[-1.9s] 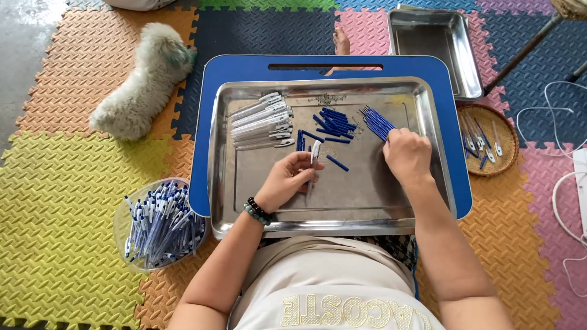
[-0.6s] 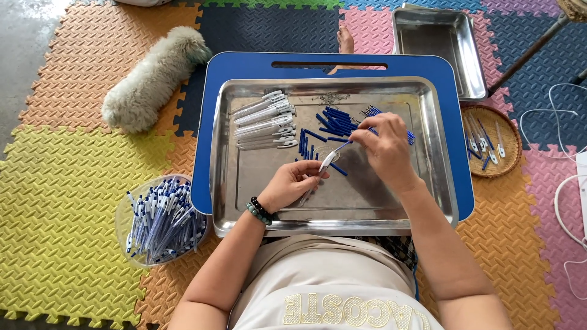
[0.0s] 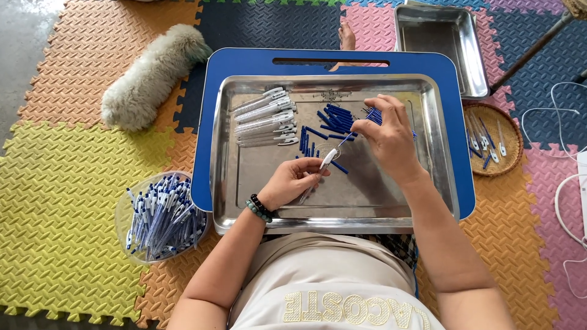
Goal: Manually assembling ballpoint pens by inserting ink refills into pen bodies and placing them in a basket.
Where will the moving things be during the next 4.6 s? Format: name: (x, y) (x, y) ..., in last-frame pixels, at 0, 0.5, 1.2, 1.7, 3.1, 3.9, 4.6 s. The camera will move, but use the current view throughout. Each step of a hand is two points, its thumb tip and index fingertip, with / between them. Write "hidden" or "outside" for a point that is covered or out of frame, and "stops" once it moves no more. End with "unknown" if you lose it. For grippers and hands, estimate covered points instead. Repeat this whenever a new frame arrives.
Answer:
clear pen barrel with white clip: (322, 169) (320, 164) (312, 158) (318, 160) (320, 160) (285, 139) (156, 199)
short blue pen plunger: (338, 167) (338, 167) (338, 131) (339, 137) (332, 140) hidden hidden
left hand: (318, 179)/(326, 163) (316, 174)/(321, 157) (313, 165)/(314, 148) (315, 171)/(320, 154) (317, 172)/(321, 154) (284, 155)/(286, 137) (150, 209)/(155, 200)
right hand: (353, 128)/(353, 127) (339, 137)/(330, 131) (347, 131)/(348, 129) (350, 131)/(347, 129) (335, 137)/(333, 136) (360, 113)/(362, 115) (367, 133)/(369, 126)

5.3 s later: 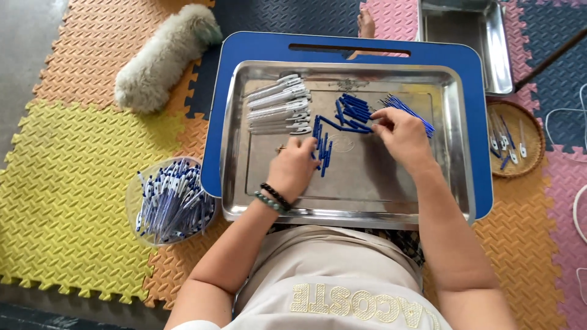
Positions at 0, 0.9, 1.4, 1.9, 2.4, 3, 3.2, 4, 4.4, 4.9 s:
clear pen barrel with white clip: (283, 131) (283, 131) (291, 126) (332, 148) (334, 156) (331, 154) (331, 154) (332, 155) (336, 159) (331, 150)
thin blue ink refill: hidden hidden hidden hidden hidden (395, 129) (394, 131) (370, 127) (369, 127) hidden
short blue pen plunger: (313, 154) (347, 142) (361, 174) (361, 174) (361, 174) (361, 174) (361, 174) (361, 174) (361, 174) (358, 178)
left hand: (317, 166)/(313, 144) (337, 152)/(339, 139) (295, 133)/(303, 122) (328, 151)/(332, 145) (331, 158)/(335, 152) (329, 154)/(333, 148) (329, 154)/(331, 148) (328, 156)/(332, 147) (331, 164)/(335, 155) (327, 149)/(330, 141)
right hand: (374, 130)/(373, 120) (359, 124)/(361, 115) (360, 124)/(363, 119) (359, 119)/(364, 116) (353, 127)/(358, 124) (405, 127)/(405, 123) (399, 135)/(401, 132) (372, 123)/(368, 124) (371, 124)/(367, 125) (359, 181)/(360, 174)

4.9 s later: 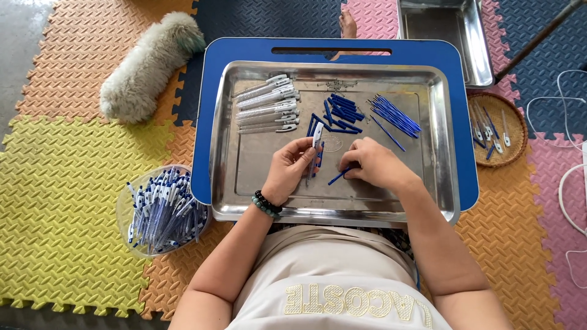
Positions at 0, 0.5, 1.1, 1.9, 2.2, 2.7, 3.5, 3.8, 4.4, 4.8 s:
clear pen barrel with white clip: (314, 149) (317, 153) (320, 155) (320, 155) (320, 157) (319, 158) (275, 151) (151, 183) hidden hidden
clear pen barrel with white clip: hidden hidden hidden hidden hidden hidden hidden hidden (271, 115) (307, 132)
short blue pen plunger: (339, 176) (339, 130) (340, 128) (332, 135) (332, 136) (332, 137) hidden hidden hidden hidden
left hand: (311, 149)/(314, 141) (316, 155)/(319, 147) (319, 161)/(322, 152) (318, 161)/(321, 152) (317, 162)/(319, 152) (316, 163)/(319, 154) (272, 146)/(276, 130) (147, 190)/(149, 187) (258, 117)/(269, 104) (315, 144)/(312, 136)
right hand: (346, 179)/(346, 171) (349, 132)/(352, 129) (346, 118)/(350, 112) (335, 132)/(337, 129) (335, 134)/(337, 132) (332, 134)/(337, 134) (329, 151)/(325, 146) (315, 201)/(318, 195) (323, 189)/(326, 184) (344, 137)/(339, 127)

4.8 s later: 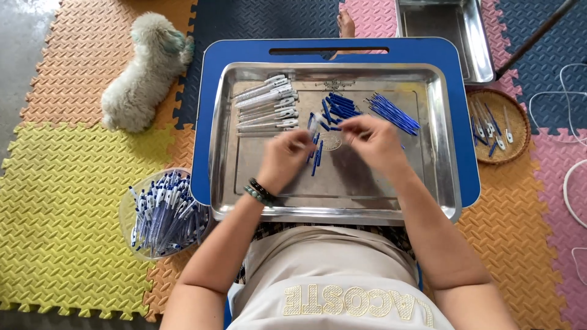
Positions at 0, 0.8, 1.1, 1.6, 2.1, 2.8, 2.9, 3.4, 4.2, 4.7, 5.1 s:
clear pen barrel with white clip: (307, 133) (322, 148) (319, 149) (322, 148) (326, 149) (323, 148) (321, 147) (324, 150) stops
thin blue ink refill: (384, 129) (384, 129) (379, 130) (370, 110) (357, 101) hidden hidden hidden hidden hidden hidden
short blue pen plunger: hidden (344, 132) (344, 132) (344, 132) (344, 132) (345, 134) (342, 125) (342, 123) (344, 121) (343, 121) (337, 123)
left hand: (316, 145)/(312, 137) (325, 159)/(323, 146) (320, 156)/(319, 138) (322, 159)/(323, 140) (324, 161)/(325, 142) (321, 158)/(322, 140) (319, 158)/(320, 139) (321, 160)/(323, 142) stops
right hand: (344, 137)/(339, 127) (381, 124)/(380, 118) (385, 133)/(386, 132) (360, 115)/(362, 108) (355, 103)/(352, 99) (351, 138)/(354, 132) (351, 129)/(351, 126) (351, 120)/(349, 119) (349, 109)/(350, 101) (349, 109)/(347, 104) (342, 115)/(341, 115)

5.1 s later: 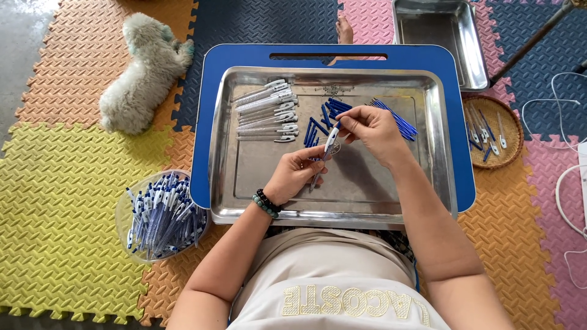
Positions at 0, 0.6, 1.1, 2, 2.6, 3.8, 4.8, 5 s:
clear pen barrel with white clip: (327, 152) (327, 152) (173, 138) hidden hidden hidden hidden hidden
clear pen barrel with white clip: hidden hidden hidden (272, 121) (321, 133) (320, 145) stops
thin blue ink refill: hidden hidden hidden hidden hidden (387, 125) (368, 112) (352, 118)
left hand: (323, 163)/(325, 145) (323, 164)/(325, 146) (174, 155)/(171, 135) (263, 127)/(267, 118) (316, 147)/(322, 138) (317, 153)/(320, 145) stops
right hand: (343, 118)/(341, 118) (340, 123)/(337, 121) (367, 118)/(366, 114) (376, 131)/(373, 126) (352, 111)/(355, 103) (391, 123)/(394, 116) (365, 113)/(362, 112) (352, 115)/(352, 115)

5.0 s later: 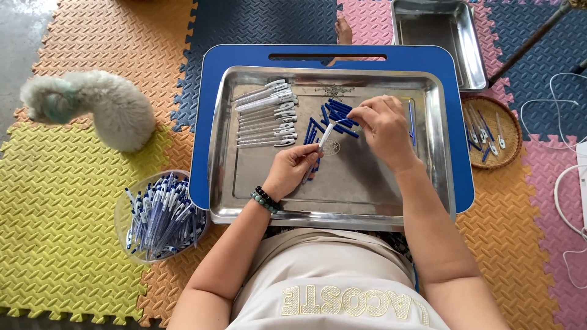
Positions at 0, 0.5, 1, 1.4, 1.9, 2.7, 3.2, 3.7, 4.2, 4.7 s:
clear pen barrel with white clip: (320, 145) (326, 152) (313, 142) (315, 143) (319, 145) (323, 149) (322, 150) (324, 151) (325, 149) (151, 139)
short blue pen plunger: (348, 131) (348, 131) (348, 130) (341, 118) (342, 124) (341, 125) (337, 130) (338, 129) (339, 128) hidden
left hand: (316, 155)/(319, 147) (317, 161)/(322, 151) (310, 147)/(315, 139) (310, 151)/(314, 141) (311, 153)/(316, 144) (317, 157)/(321, 147) (316, 157)/(321, 148) (318, 158)/(322, 150) (318, 157)/(323, 148) (150, 155)/(149, 145)
right hand: (351, 115)/(351, 114) (341, 125)/(339, 127) (354, 138)/(356, 131) (351, 118)/(351, 117) (351, 121)/(349, 119) (344, 119)/(345, 117) (340, 124)/(340, 128) (341, 126)/(340, 128) (343, 123)/(343, 126) (384, 138)/(382, 132)

